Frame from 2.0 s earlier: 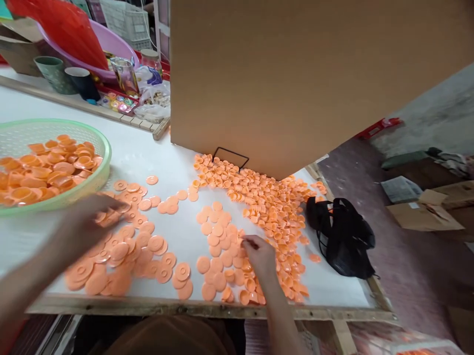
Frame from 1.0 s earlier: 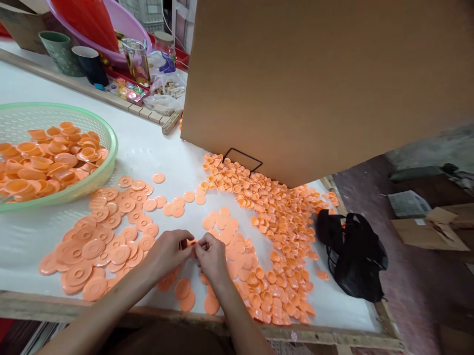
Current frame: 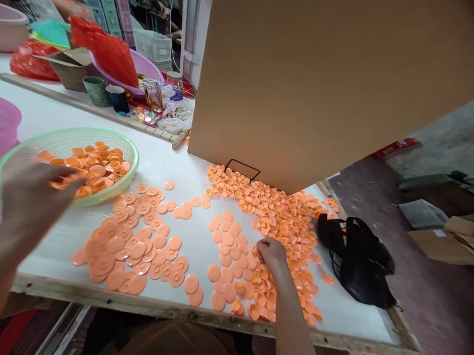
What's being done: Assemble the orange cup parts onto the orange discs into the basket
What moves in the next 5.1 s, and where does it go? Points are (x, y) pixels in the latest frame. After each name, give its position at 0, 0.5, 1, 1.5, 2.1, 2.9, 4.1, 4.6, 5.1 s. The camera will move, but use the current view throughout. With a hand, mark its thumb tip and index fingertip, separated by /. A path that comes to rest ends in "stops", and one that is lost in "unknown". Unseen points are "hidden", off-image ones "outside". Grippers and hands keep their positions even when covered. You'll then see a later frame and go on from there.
orange disc: (175, 243) (192, 236) (202, 227) (190, 236) (199, 225) hidden hidden hidden hidden
small orange cup part: hidden (251, 255) (246, 244) (203, 231) (201, 227) hidden hidden hidden hidden
orange disc: hidden hidden hidden (197, 228) (197, 228) (197, 228) (196, 224) (94, 172) hidden
small orange cup part: hidden hidden hidden hidden hidden (256, 225) (195, 237) (97, 173) hidden
small orange cup part: hidden hidden hidden hidden hidden hidden hidden (268, 228) (266, 242)
left hand: (111, 190)/(105, 187) (193, 234)/(194, 230) (198, 224)/(195, 234) (188, 236)/(189, 239) (197, 229)/(197, 231) (90, 166)/(75, 154) (193, 238)/(191, 242) (100, 178)/(95, 171) (184, 252)/(184, 256)
right hand: (256, 244)/(257, 245) (252, 256)/(253, 255) (244, 243)/(241, 243) (206, 231)/(205, 233) (205, 229)/(204, 232) (255, 222)/(254, 221) (198, 240)/(195, 242) (268, 225)/(268, 230) (261, 241)/(261, 240)

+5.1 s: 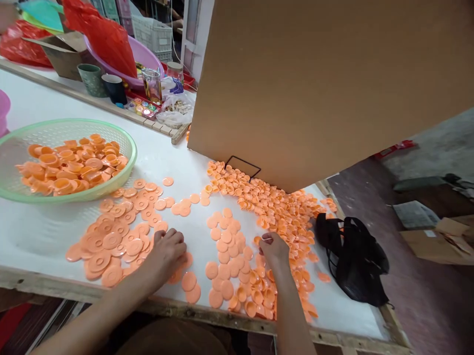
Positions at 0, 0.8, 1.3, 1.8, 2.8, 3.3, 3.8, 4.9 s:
orange disc: (186, 259) (196, 236) (194, 237) hidden hidden hidden hidden hidden
small orange cup part: (265, 240) (199, 235) (197, 236) hidden hidden hidden hidden hidden
orange disc: hidden hidden hidden (175, 275) (195, 240) (195, 238) hidden hidden
small orange cup part: hidden hidden hidden (255, 246) (199, 236) (199, 237) hidden hidden
orange disc: hidden hidden hidden hidden hidden hidden (163, 270) (185, 268)
small orange cup part: hidden hidden hidden hidden hidden hidden (264, 219) (207, 247)
left hand: (182, 249)/(182, 253) (194, 238)/(197, 238) (193, 236)/(192, 240) (85, 170)/(75, 160) (196, 240)/(199, 238) (196, 237)/(194, 241) unknown
right hand: (260, 239)/(260, 238) (201, 236)/(201, 242) (197, 235)/(196, 239) (258, 244)/(253, 242) (203, 238)/(204, 242) (201, 238)/(199, 242) (263, 217)/(265, 217) (209, 244)/(209, 245)

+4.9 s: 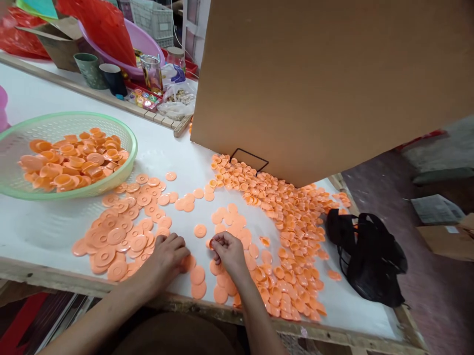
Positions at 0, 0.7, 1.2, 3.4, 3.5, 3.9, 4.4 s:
orange disc: (189, 263) (191, 241) (194, 239) hidden hidden hidden hidden
small orange cup part: (211, 244) (195, 239) (196, 238) hidden hidden hidden hidden
orange disc: hidden hidden hidden (160, 266) (167, 262) (194, 243) (192, 243)
small orange cup part: (264, 241) (264, 241) (264, 241) (264, 241) (263, 230) (236, 234) (192, 237)
left hand: (184, 261)/(185, 259) (191, 242)/(193, 245) (192, 241)/(193, 245) unknown
right hand: (213, 241)/(213, 242) (199, 242)/(198, 246) (198, 242)/(196, 244) (271, 234)/(269, 231) (264, 232)/(264, 229) (237, 235)/(235, 233) (199, 242)/(201, 246)

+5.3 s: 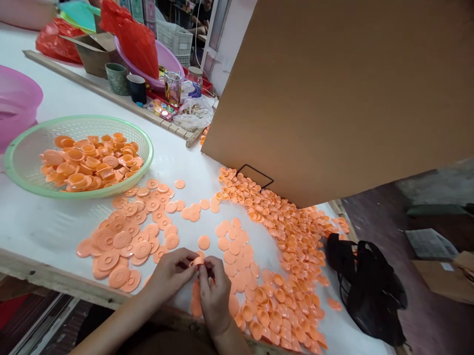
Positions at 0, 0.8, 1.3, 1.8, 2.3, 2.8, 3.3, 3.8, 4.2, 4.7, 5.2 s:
orange disc: (197, 261) (195, 259) (197, 256) (201, 267) (201, 274) (62, 156) hidden hidden hidden hidden hidden
small orange cup part: (201, 263) (199, 258) (200, 256) (203, 270) (204, 276) (66, 159) hidden hidden hidden hidden hidden
small orange cup part: hidden hidden hidden hidden hidden (221, 205) (226, 210) (216, 258) (203, 261) (199, 257) (198, 256)
left hand: (199, 263)/(201, 262) (192, 262)/(197, 263) (197, 255)/(195, 263) (203, 272)/(205, 260) (203, 279)/(210, 269) (75, 157)/(63, 150) (177, 259)/(184, 236) (186, 263)/(191, 262) (190, 264)/(194, 263) (194, 259)/(195, 259) (195, 257)/(193, 262)
right hand: (203, 266)/(201, 261) (204, 258)/(203, 264) (204, 254)/(204, 263) (208, 270)/(207, 256) (207, 280)/(204, 269) (221, 214)/(216, 204) (223, 211)/(222, 206) (215, 262)/(217, 252) (208, 259)/(206, 260) (203, 260)/(202, 264) (201, 257)/(198, 261)

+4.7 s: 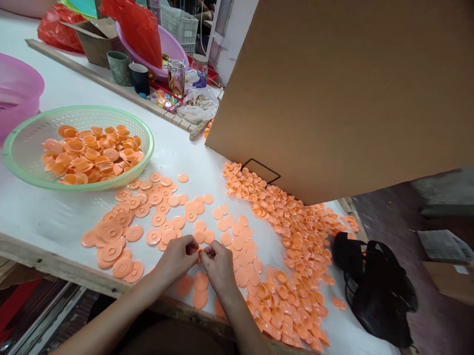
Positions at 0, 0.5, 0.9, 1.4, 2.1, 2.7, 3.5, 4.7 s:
orange disc: (199, 252) (198, 250) (188, 251) (70, 160) hidden hidden hidden hidden
small orange cup part: (201, 251) (200, 250) (184, 257) (74, 165) hidden hidden hidden hidden
orange disc: hidden hidden (184, 287) (184, 287) (192, 261) (194, 256) (194, 264) hidden
small orange cup part: hidden hidden hidden hidden (202, 264) (197, 256) (193, 269) hidden
left hand: (196, 254)/(198, 253) (197, 251)/(195, 256) (180, 253)/(183, 253) (81, 163)/(75, 161) (187, 264)/(188, 262) (191, 257)/(191, 261) (193, 273)/(197, 259) (173, 220)/(168, 220)
right hand: (206, 254)/(204, 258) (204, 252)/(200, 255) (288, 271)/(282, 262) unknown

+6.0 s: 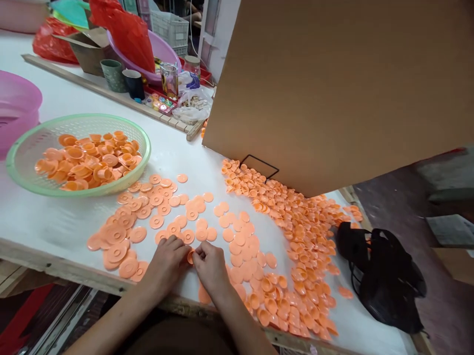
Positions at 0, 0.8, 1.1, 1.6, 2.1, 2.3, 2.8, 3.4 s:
small orange cup part: (194, 254) (192, 260) (189, 267) (189, 265) hidden hidden hidden hidden
orange disc: (187, 237) (187, 237) (187, 237) (187, 237) (187, 237) (190, 237) (199, 260) (199, 255)
small orange cup part: hidden hidden hidden hidden hidden (279, 277) (207, 259) (203, 253)
right hand: (197, 254)/(194, 259) (194, 257)/(190, 262) (195, 270)/(193, 260) (196, 268)/(193, 257) (286, 276)/(279, 269) (283, 273)/(279, 273) (210, 256)/(207, 259) (208, 258)/(205, 262)

